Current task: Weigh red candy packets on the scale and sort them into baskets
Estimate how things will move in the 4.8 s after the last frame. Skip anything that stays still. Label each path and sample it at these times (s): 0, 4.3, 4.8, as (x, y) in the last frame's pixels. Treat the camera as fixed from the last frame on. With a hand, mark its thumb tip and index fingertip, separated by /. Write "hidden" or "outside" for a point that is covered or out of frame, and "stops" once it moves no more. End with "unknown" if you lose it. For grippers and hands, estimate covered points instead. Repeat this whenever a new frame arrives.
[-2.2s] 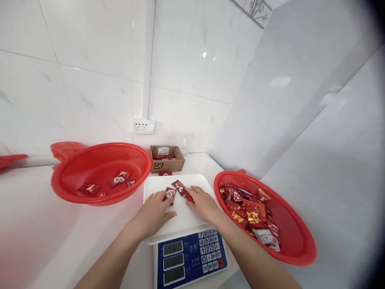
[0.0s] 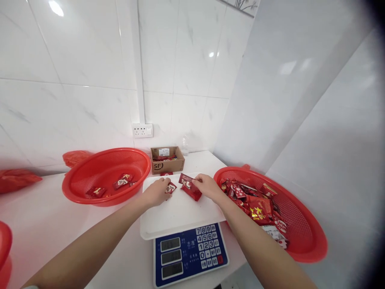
left hand: (169, 195)/(171, 185) (172, 200)/(174, 187) (183, 191)/(186, 180)
right hand: (193, 181)/(193, 184) (220, 199)/(220, 195) unknown

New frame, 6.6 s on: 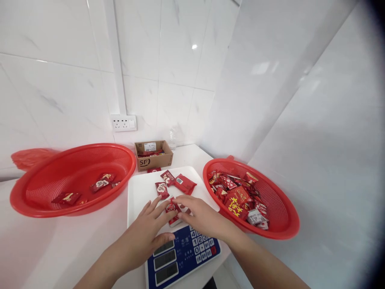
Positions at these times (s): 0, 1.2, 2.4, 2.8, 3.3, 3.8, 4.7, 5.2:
small dark red candy packet with white label: (162, 190) (162, 190) (162, 190) (162, 190) (162, 190) (162, 190) (166, 179) (164, 185)
red and white patterned candy packet: (174, 211) (168, 206) stops
large red candy packet with gold print: hidden hidden (170, 212) (178, 223) (184, 222) (183, 226) (215, 203) (215, 205)
left hand: (174, 235)/(181, 212) (170, 228)/(169, 207) (173, 219)/(173, 217) (177, 234)/(175, 232) (178, 231)/(174, 231) (177, 222)/(178, 207) (177, 199)/(175, 174) (171, 178)/(173, 165)
right hand: (181, 211)/(171, 200) (223, 203)/(216, 204) (171, 213)/(174, 207) (181, 217)/(188, 223) (182, 227)/(173, 223) (186, 225)/(179, 218) (218, 209)/(208, 202) (220, 211)/(212, 213)

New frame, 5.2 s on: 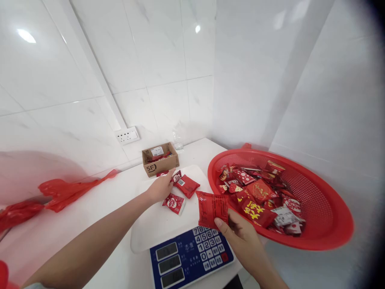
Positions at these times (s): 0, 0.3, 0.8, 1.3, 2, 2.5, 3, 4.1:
small dark red candy packet with white label: (165, 190) (165, 194) hidden hidden hidden hidden (157, 193) (157, 193)
small dark red candy packet with white print: (176, 177) (176, 173) (174, 177) (172, 182) stops
red and white patterned candy packet: (174, 203) (174, 203) (174, 203) (174, 203) (174, 203) (174, 203) (158, 215) (252, 186)
large red candy packet with gold print: (212, 210) (211, 213) (194, 201) (177, 208) (177, 206) (179, 207) (178, 207) (172, 212)
left hand: (172, 182)/(174, 168) (168, 175)/(173, 166) (184, 207)/(180, 179) (176, 205)/(176, 182) (177, 203)/(174, 181) (176, 200)/(172, 178) (160, 223)/(163, 202) (164, 235)/(170, 221)
right hand: (215, 217)/(211, 218) (215, 220)/(211, 222) (197, 203)/(197, 190) (186, 213)/(181, 209) (177, 210)/(178, 186) (182, 206)/(179, 187) (177, 205)/(173, 186) (242, 193)/(248, 181)

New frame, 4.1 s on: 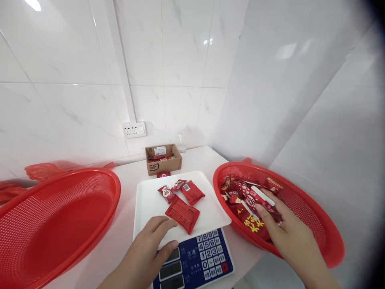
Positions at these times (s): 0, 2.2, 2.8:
red candy packet with barcode: (192, 192) (192, 192) (199, 188)
right hand: (255, 204)/(257, 194) (235, 225)/(231, 211) (235, 223)/(230, 210)

